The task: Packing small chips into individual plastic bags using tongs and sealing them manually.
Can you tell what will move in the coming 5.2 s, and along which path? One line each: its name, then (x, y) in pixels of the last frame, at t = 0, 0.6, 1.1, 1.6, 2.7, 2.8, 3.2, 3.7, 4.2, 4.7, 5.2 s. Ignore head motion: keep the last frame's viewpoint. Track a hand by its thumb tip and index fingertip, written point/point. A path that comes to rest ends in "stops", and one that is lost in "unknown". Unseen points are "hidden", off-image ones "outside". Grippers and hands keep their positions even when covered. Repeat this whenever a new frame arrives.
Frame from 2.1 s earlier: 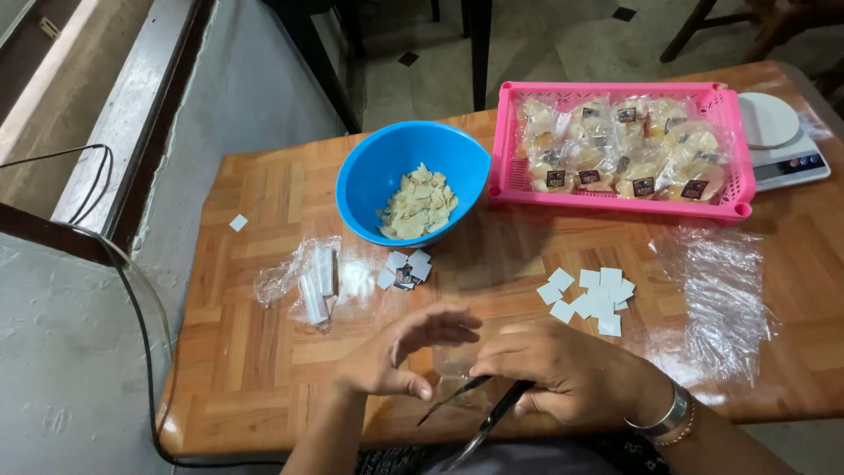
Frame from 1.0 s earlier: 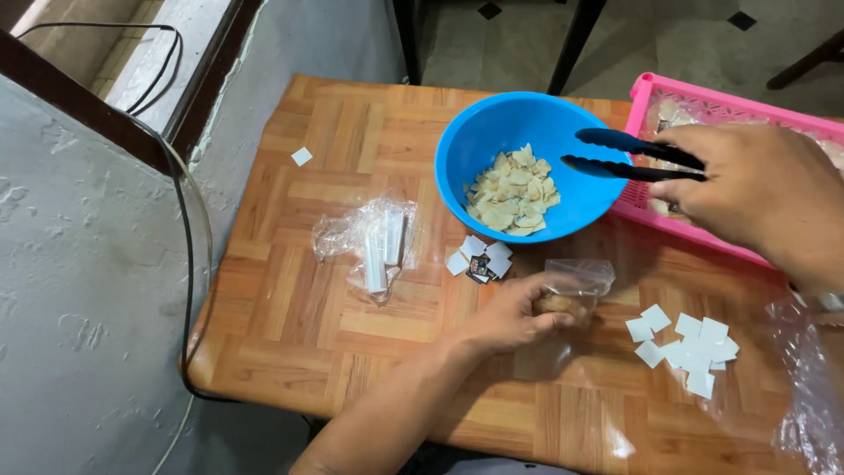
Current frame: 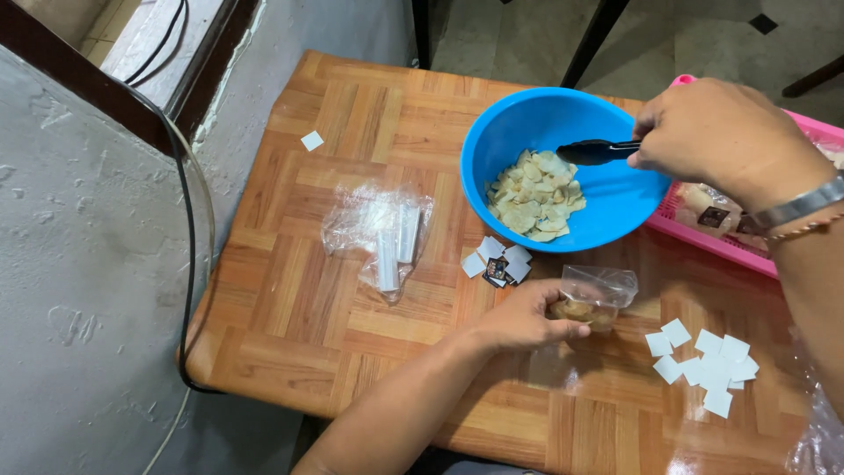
black tongs: (620, 150) (721, 257) (713, 306) (754, 306) (590, 179) (601, 175) (667, 197) (735, 280) (717, 298) (687, 290) (723, 195)
small clear plastic bag of chips: (592, 298) (587, 286) (585, 294) (589, 295) (594, 301) (594, 299) (593, 295) (596, 301) (594, 316) (590, 313) (599, 304)
small pale chip: (561, 158) (609, 228) (610, 278) hidden hidden hidden hidden hidden hidden hidden hidden
small pale chip: hidden hidden hidden hidden hidden hidden (575, 188) (623, 267) (614, 306) hidden hidden
left hand: (585, 330)/(602, 304) (581, 323)/(578, 308) (579, 328)/(594, 289) (581, 332)/(598, 294) (581, 333)/(601, 302) (581, 333)/(601, 299) (584, 331)/(599, 296) (582, 334)/(603, 299) (581, 338)/(608, 306) (581, 340)/(604, 311) (582, 337)/(602, 300)
right hand: (647, 161)/(645, 165) (733, 278)/(732, 249) (728, 328)/(723, 306) (778, 336)/(781, 294) (644, 196)/(649, 210) (654, 194)/(656, 203) (682, 214)/(671, 195) (765, 304)/(739, 262) (755, 316)/(726, 279) (724, 303)/(698, 278) (749, 228)/(726, 171)

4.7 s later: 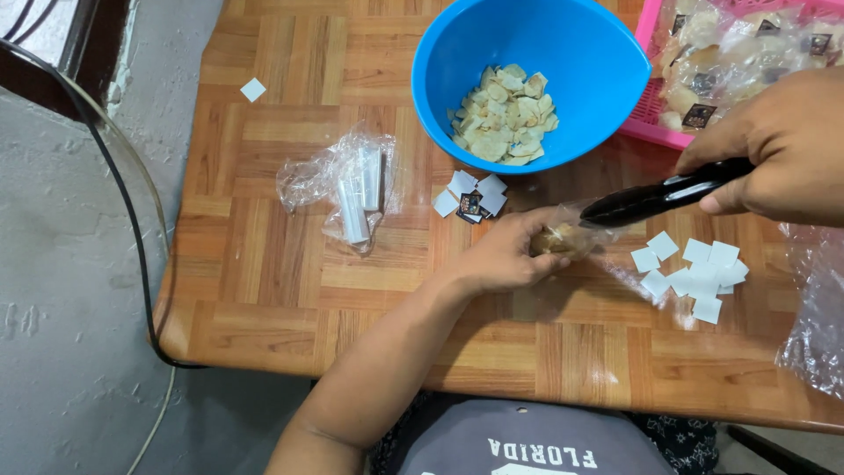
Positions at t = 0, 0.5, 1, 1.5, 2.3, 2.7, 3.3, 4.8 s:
black tongs: (670, 194) (706, 80) (558, 64) (575, 57) (714, 195) (685, 199) (694, 65) (613, 68)
right hand: (709, 201)/(681, 178) (735, 114)/(709, 50) (614, 71)/(608, 58) (616, 58)/(612, 55) (758, 210)/(726, 178) (715, 215)/(685, 182) (724, 93)/(717, 30) (630, 79)/(617, 63)

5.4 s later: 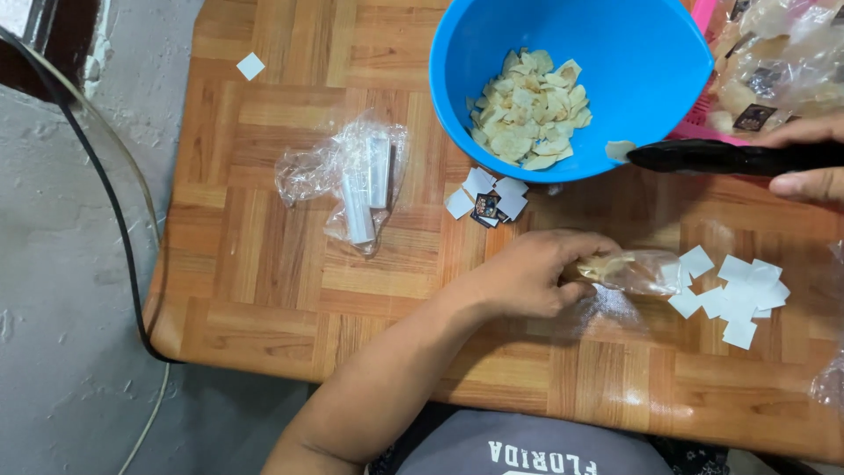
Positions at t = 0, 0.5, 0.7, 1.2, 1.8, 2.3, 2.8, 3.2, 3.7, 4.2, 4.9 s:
black tongs: (738, 158) (739, 199) (741, 198) (742, 204) (716, 237) (760, 231) (737, 247) (733, 53) (625, 64) (592, 89) (684, 76)
small clear plastic bag of chips: (630, 272) (631, 276) (632, 275) (630, 276) (629, 294) (618, 258) (614, 253) (614, 255) (620, 259) (620, 265) (619, 271)
small pale chip: (620, 150) (623, 193) (623, 191) (626, 200) (609, 241) (648, 225) (605, 255) hidden hidden hidden hidden
left hand: (575, 289)/(618, 261) (569, 289)/(620, 262) (573, 289)/(621, 263) (569, 288)/(620, 264) (569, 288)/(617, 269) (572, 278)/(615, 247) (590, 278)/(616, 250) (590, 278)/(617, 249) (595, 282)/(616, 250) (593, 286)/(614, 254) (588, 290)/(617, 258)
right hand: (774, 188)/(749, 151) (779, 226)/(754, 183) (784, 226)/(757, 185) (792, 232)/(764, 186) (763, 261)/(732, 218) (812, 257)/(784, 209) (795, 276)/(758, 216) (770, 89)/(767, 22) (690, 54)/(700, 66) (659, 64)/(680, 87) (700, 90)/(691, 74)

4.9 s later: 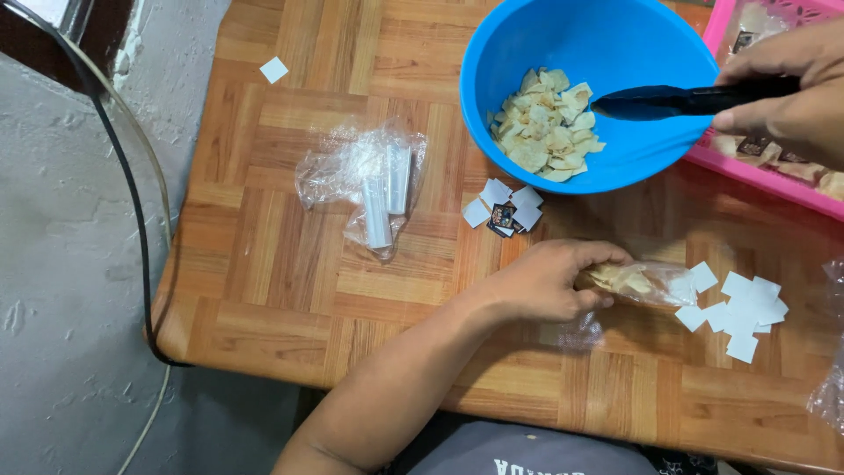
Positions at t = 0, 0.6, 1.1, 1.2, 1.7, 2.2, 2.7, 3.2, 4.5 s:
black tongs: (699, 100) (770, 220) (779, 243) (781, 250) (772, 298) (769, 285) (758, 116) (585, 83) (600, 96)
small clear plastic bag of chips: (634, 282) (635, 293) (636, 289) (636, 290) (634, 289) (636, 284) (635, 274) (630, 271) (632, 265)
right hand: (714, 114)/(706, 99) (821, 258)/(807, 216) (822, 279)/(813, 239) (819, 286)/(807, 250) (812, 332)/(793, 280) (800, 318)/(786, 253) (785, 147)/(774, 94) (642, 65)/(644, 74) (629, 98)/(633, 84)

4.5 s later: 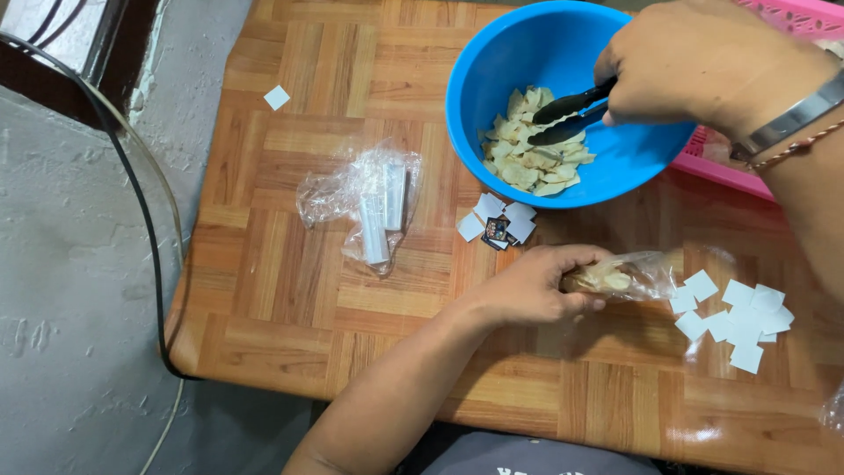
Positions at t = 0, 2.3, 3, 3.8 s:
black tongs: (583, 111) hidden (742, 263) (678, 273)
left hand: (596, 305)/(619, 283) (602, 307)/(615, 287) (602, 306)/(623, 281) (613, 305)/(623, 282)

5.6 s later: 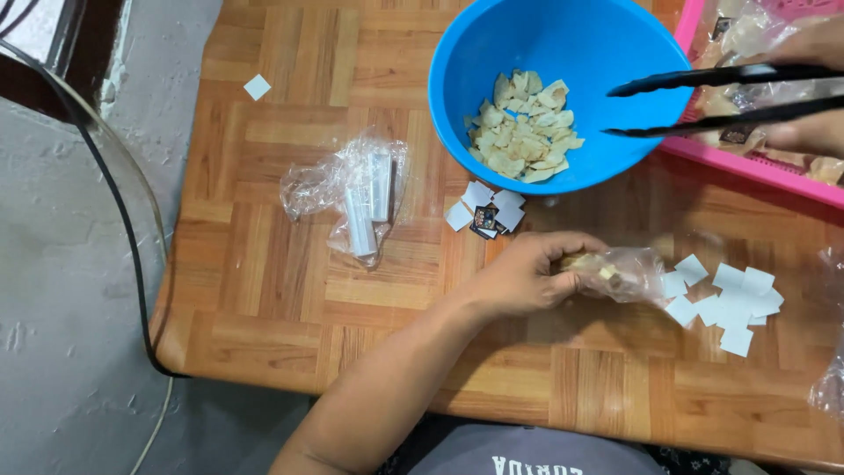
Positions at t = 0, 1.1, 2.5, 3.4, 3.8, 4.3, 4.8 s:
black tongs: (728, 99) (565, 83) (792, 229) (823, 203) (743, 218) (702, 212) (773, 225)
small clear plastic bag of chips: (613, 273) (612, 265) (612, 263) (614, 262) (610, 260) (600, 269) (670, 357)
left hand: (574, 279)/(606, 255) (593, 276)/(610, 259) (600, 283)/(610, 264) (602, 286)/(612, 263) (602, 281)/(612, 260) (617, 291)/(625, 268) (682, 393)/(680, 370)
right hand: (776, 136)/(754, 58) (593, 90)/(590, 65) outside/(826, 228) (830, 256)/(840, 170) (721, 260)/(746, 183) (682, 250)/(697, 178) (689, 353)/(676, 352)

